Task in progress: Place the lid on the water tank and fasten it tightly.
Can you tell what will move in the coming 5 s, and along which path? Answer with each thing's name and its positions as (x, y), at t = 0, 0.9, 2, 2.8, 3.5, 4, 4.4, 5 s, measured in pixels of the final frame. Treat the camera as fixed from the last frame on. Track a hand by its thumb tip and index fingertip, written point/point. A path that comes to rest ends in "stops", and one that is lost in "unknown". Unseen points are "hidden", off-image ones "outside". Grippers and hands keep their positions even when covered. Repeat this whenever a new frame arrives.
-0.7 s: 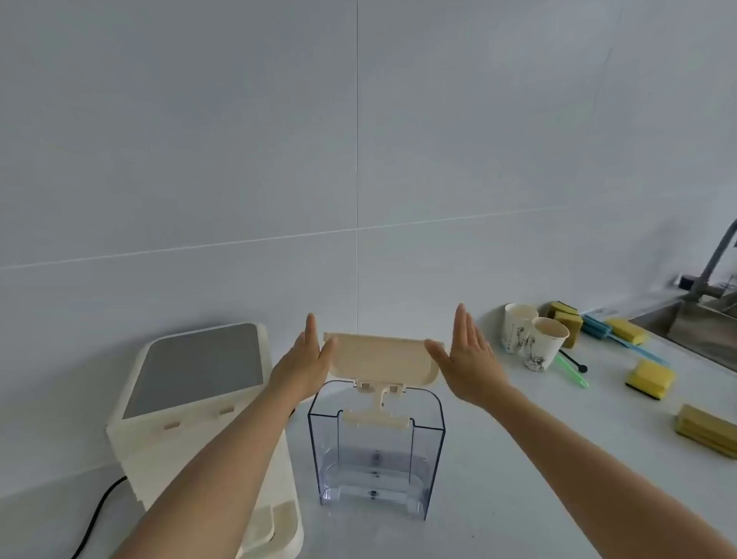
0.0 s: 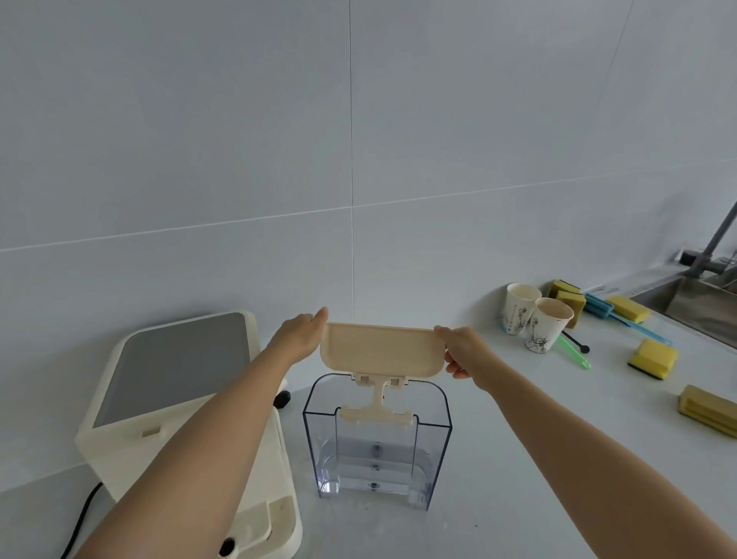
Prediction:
cream plastic tank lid: (382, 349) (380, 365) (379, 398) (374, 394) (377, 419) (379, 419) stops
clear plastic water tank: (377, 446) (377, 446) (377, 446) (379, 455) (385, 497) (374, 500) stops
left hand: (322, 308)/(319, 340) (314, 336)/(297, 365) (295, 400)/(297, 390) (354, 394)/(320, 421) (360, 378)/(364, 376) (383, 381)/(352, 369) (420, 456)/(361, 405) (413, 468)/(364, 418)
right hand: (436, 330)/(440, 351) (436, 349)/(446, 368) (435, 399)/(440, 381) (402, 387)/(411, 377) (376, 434)/(413, 444) (395, 408)/(414, 432) (379, 358)/(381, 344) (366, 368)/(363, 359)

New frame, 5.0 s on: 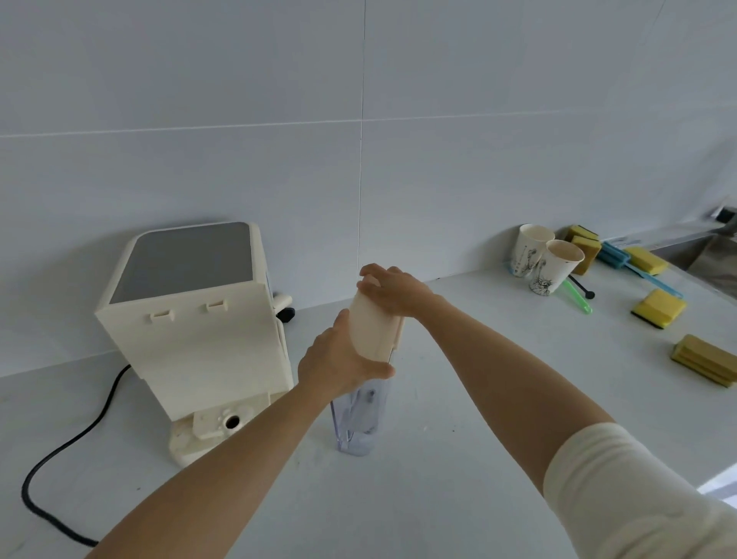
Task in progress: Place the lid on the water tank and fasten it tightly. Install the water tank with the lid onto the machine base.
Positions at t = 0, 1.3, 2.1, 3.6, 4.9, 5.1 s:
cream plastic tank lid: (374, 323) (380, 320) (384, 320) (181, 272) (199, 313) (202, 314)
clear plastic water tank: (363, 394) (376, 378) (378, 378) (197, 355) (207, 384) (209, 385)
left hand: (396, 367)/(356, 324) (341, 348)/(320, 296) (354, 379)/(333, 333) (149, 374)/(144, 330) (164, 403)/(154, 358) (166, 402)/(154, 361)
right hand: (362, 280)/(361, 274) (411, 311)/(435, 294) (404, 383)/(425, 341) (238, 355)/(249, 312) (235, 384)/(255, 335) (238, 384)/(258, 333)

